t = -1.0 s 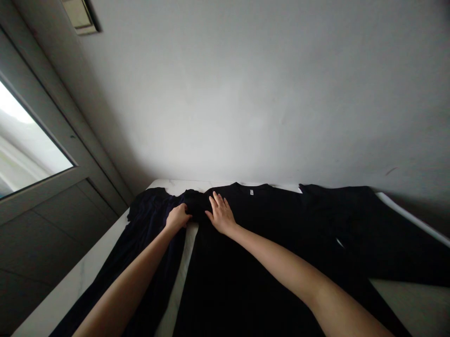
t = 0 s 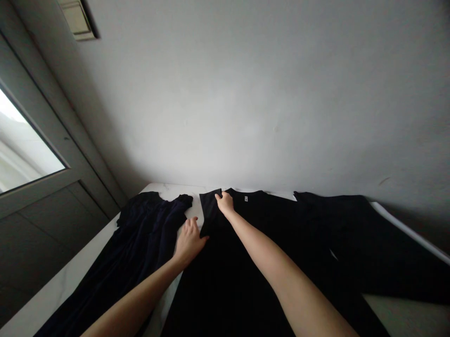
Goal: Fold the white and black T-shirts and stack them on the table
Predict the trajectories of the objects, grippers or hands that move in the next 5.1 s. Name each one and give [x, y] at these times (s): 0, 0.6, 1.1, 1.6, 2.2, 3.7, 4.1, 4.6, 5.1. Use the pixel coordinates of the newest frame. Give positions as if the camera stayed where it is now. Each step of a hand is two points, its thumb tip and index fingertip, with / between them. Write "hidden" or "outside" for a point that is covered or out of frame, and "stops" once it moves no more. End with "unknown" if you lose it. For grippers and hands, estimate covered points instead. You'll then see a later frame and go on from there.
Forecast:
black T-shirt with white neck label: [253, 262] [265, 274] [260, 259] [260, 260] [261, 264] [260, 267] [259, 270] [258, 262] [258, 273]
left hand: [204, 235]/[199, 218] [221, 277]/[223, 262] [223, 191]/[222, 192] [228, 193]/[226, 194] [226, 194]/[226, 192] [231, 217]/[230, 201] [230, 208]/[232, 201] [227, 206]/[230, 196] [231, 206]/[229, 194]
right hand: [216, 195]/[217, 196] [241, 201]/[240, 201] [243, 206]/[242, 207] unknown

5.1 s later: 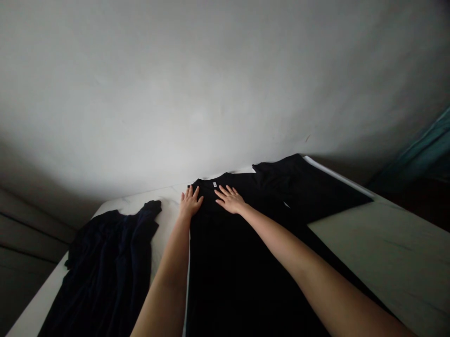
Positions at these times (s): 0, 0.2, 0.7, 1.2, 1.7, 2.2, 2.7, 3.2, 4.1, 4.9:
black T-shirt with white neck label: [239, 245] [239, 245] [239, 246] [240, 247] [246, 261] [252, 265] [256, 270] [258, 275] [258, 272] [268, 282]
right hand: [216, 200]/[215, 190] [222, 203]/[220, 195] [215, 222]/[210, 221] [218, 224]/[212, 223] [201, 265]/[200, 266] [216, 271]/[213, 257] [211, 301]/[203, 271] outside/[194, 314] outside outside

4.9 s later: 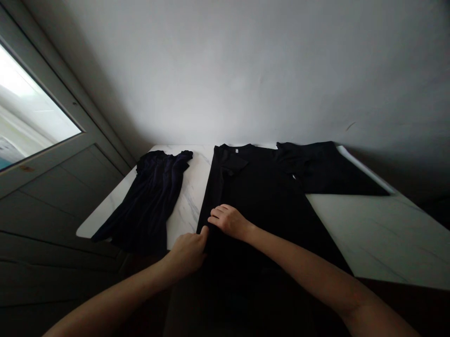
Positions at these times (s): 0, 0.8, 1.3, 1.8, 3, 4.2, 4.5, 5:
black T-shirt with white neck label: [253, 208] [249, 206] [249, 200] [247, 196] [243, 189] [252, 207] [254, 209] [254, 211]
left hand: [202, 255]/[207, 237] [223, 174]/[223, 165] [226, 200]/[224, 185] [222, 168]/[224, 171] [218, 146]/[219, 146] [217, 204]/[224, 192] [215, 220]/[222, 205] [199, 261]/[205, 251]
right hand: [213, 222]/[210, 222] [217, 254]/[213, 253] [229, 174]/[225, 165] [231, 168]/[226, 165] [245, 157]/[241, 158] [214, 215]/[210, 195] [213, 236]/[207, 212] [221, 266]/[212, 236]

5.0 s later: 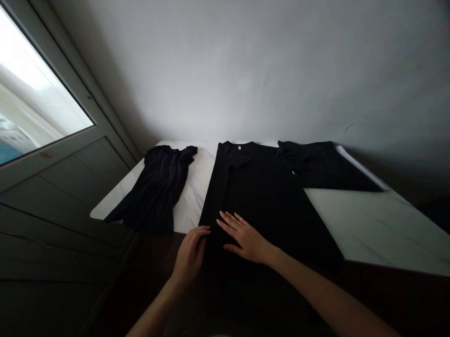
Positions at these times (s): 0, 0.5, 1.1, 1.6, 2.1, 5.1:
black T-shirt with white neck label: [255, 198] [254, 195] [252, 194] [248, 191] [245, 185] [239, 183]
left hand: [203, 241]/[208, 233] [202, 254]/[194, 246] [193, 218]/[202, 216] [218, 148]/[213, 146] [219, 148]/[215, 148] [239, 149]/[237, 150]
right hand: [223, 247]/[215, 220] [205, 222]/[199, 208] [211, 224]/[203, 222] [232, 183]/[227, 183] [265, 146]/[265, 144] [261, 143]/[255, 141]

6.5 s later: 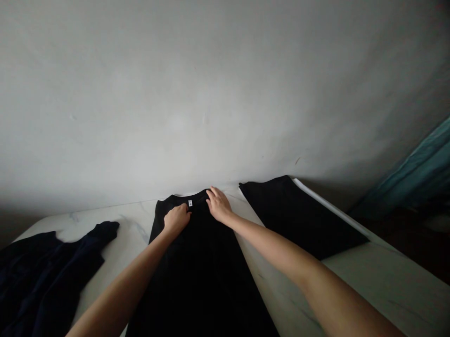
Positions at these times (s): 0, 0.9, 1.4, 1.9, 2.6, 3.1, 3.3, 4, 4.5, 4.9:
black T-shirt with white neck label: [197, 265] [196, 284] [198, 280] [195, 269] [199, 292] outside outside outside outside [204, 330]
left hand: [190, 213]/[187, 214] [198, 237]/[194, 224] [202, 212]/[205, 205] [218, 204]/[223, 199] [225, 205]/[223, 195] [240, 264]/[241, 253] [246, 334]/[246, 331] outside [234, 272]/[242, 260] [230, 249]/[241, 235]
right hand: [209, 200]/[207, 192] [202, 208]/[211, 195] [203, 208]/[210, 196] unknown

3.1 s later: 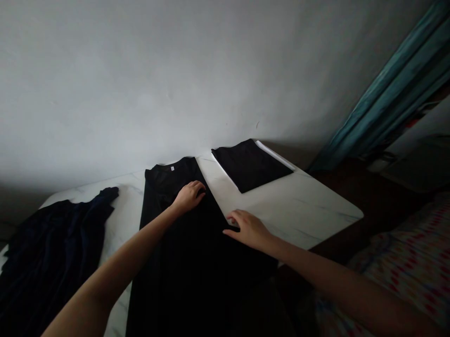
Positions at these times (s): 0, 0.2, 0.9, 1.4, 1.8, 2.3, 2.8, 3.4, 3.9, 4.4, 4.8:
black T-shirt with white neck label: [184, 229] [183, 231] [183, 232] [184, 231] [185, 228] [184, 228] [184, 238] [186, 240] [187, 235] [185, 227] [183, 215]
left hand: [204, 194]/[206, 189] [203, 218]/[205, 220] [216, 266]/[222, 269] [199, 197]/[206, 192] [202, 191]/[209, 183] [206, 223]/[220, 219] [227, 288]/[229, 282] [233, 328]/[247, 310] [194, 196]/[197, 187] [193, 190]/[195, 181] [160, 176]/[154, 171]
right hand: [225, 230]/[226, 220] [246, 246]/[247, 237] [223, 297]/[217, 284] [203, 211]/[198, 203] [207, 250]/[193, 225] [232, 319]/[218, 294] [240, 308]/[234, 290] [262, 317]/[241, 317] [199, 194]/[195, 186] [196, 193]/[196, 184] [181, 172]/[183, 164]

